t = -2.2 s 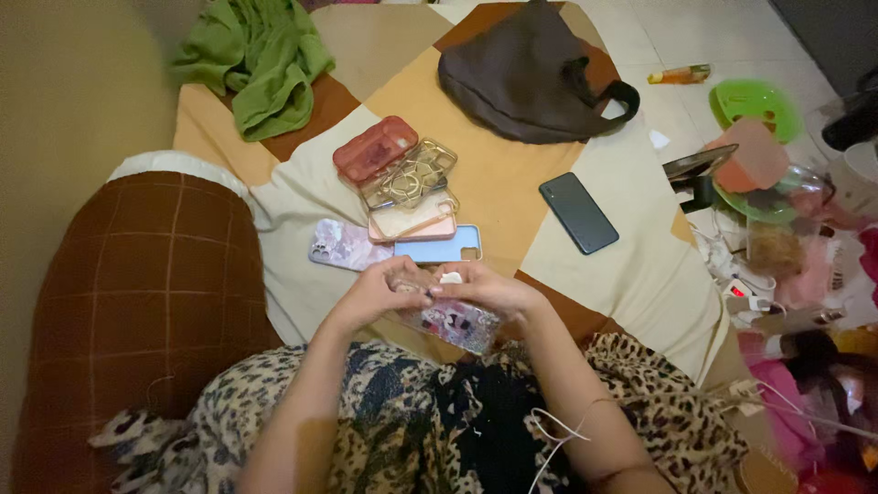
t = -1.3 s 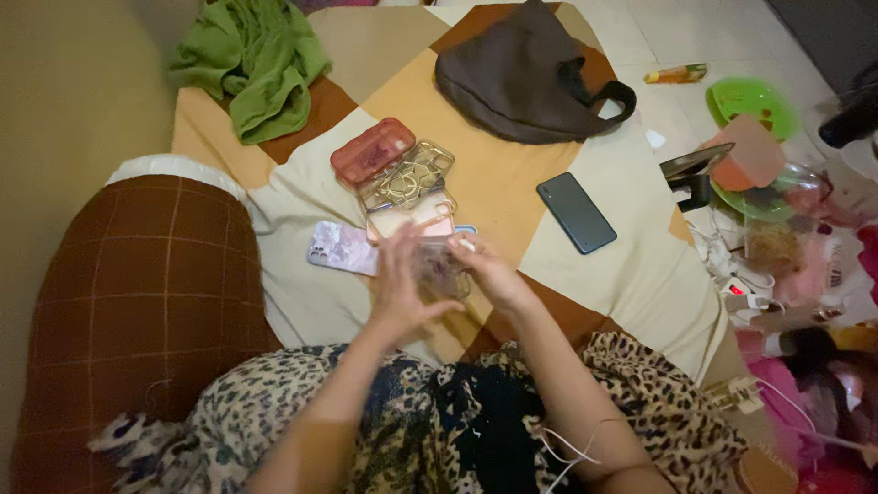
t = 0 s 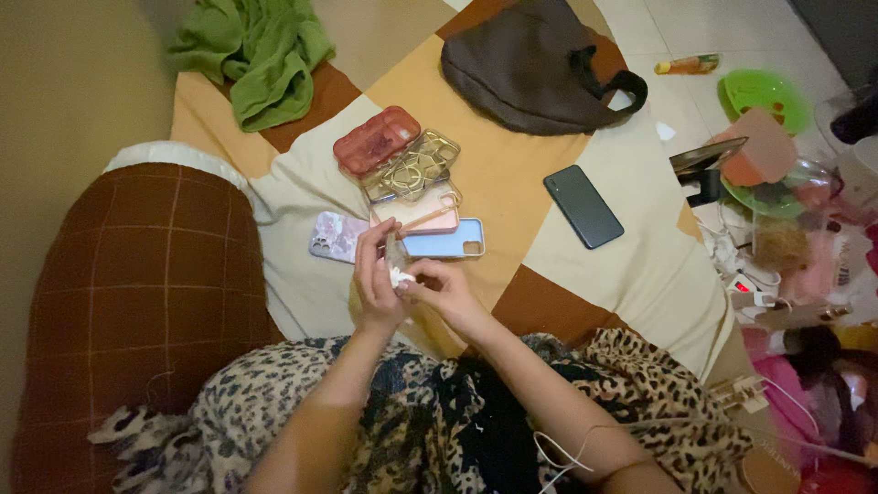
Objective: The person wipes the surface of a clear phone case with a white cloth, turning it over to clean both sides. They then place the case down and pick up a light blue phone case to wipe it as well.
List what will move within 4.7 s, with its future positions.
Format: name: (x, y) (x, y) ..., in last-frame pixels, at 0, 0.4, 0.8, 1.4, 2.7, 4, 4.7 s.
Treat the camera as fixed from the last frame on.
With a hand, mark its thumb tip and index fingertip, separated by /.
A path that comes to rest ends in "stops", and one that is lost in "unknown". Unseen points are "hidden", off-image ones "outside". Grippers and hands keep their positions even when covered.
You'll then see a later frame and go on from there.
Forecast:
clear phone case with cartoon print: (395, 258) (382, 268) (384, 261) (374, 271) (383, 273) (409, 315) (412, 319)
small white cloth: (401, 277) (396, 282) (383, 283) hidden (409, 270) (398, 279) (400, 276)
left hand: (379, 259)/(388, 223) (357, 263)/(369, 225) (369, 258)/(380, 228) (323, 253)/(342, 220) (349, 253)/(371, 227) (383, 262)/(419, 250) (387, 258)/(422, 248)

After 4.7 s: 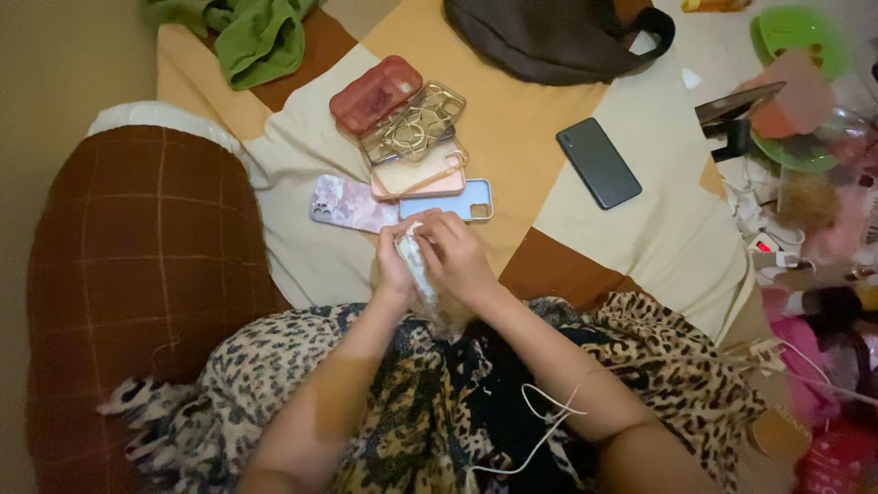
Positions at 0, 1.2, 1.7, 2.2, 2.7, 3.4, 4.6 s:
clear phone case with cartoon print: (423, 281) (426, 198) (608, 153) (604, 165) stops
small white cloth: (410, 237) hidden hidden hidden (492, 222) (399, 251) hidden
light blue phone case: (449, 202) (449, 202) (449, 202) (449, 202) (422, 222) (423, 237) (424, 257)
left hand: (396, 219)/(432, 208) (344, 197)/(392, 201) (376, 207)/(390, 210) (377, 211)/(387, 213) (377, 204)/(401, 205) (375, 231)/(416, 214) (387, 224)/(409, 213)
right hand: (420, 243)/(424, 234) (481, 213)/(479, 194) (637, 178)/(662, 184) (478, 221)/(481, 197) (475, 228)/(472, 231) (415, 306)/(411, 256) (427, 248)/(428, 186)

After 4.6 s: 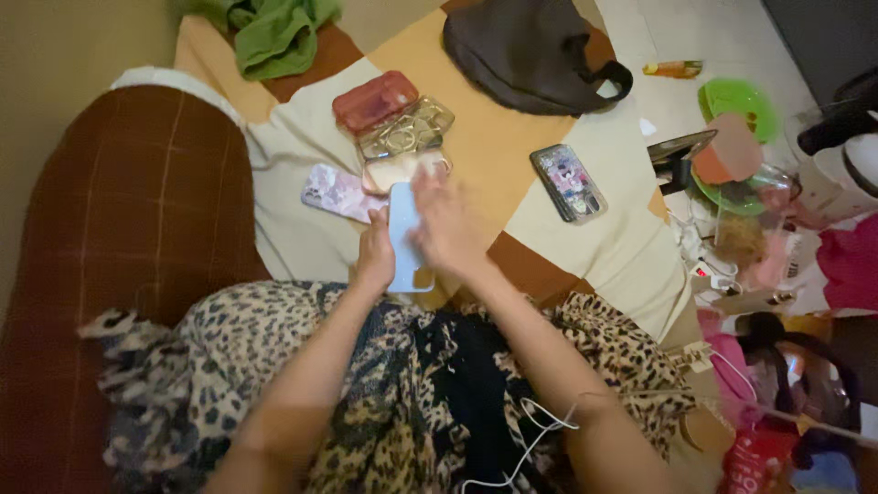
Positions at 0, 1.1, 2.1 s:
light blue phone case: (407, 239) (431, 212) (396, 183)
left hand: (375, 210)/(394, 206) (420, 209)/(413, 208) (360, 183)/(400, 180)
right hand: (410, 234)/(416, 175) (444, 169)/(434, 182) (405, 213)/(405, 217)

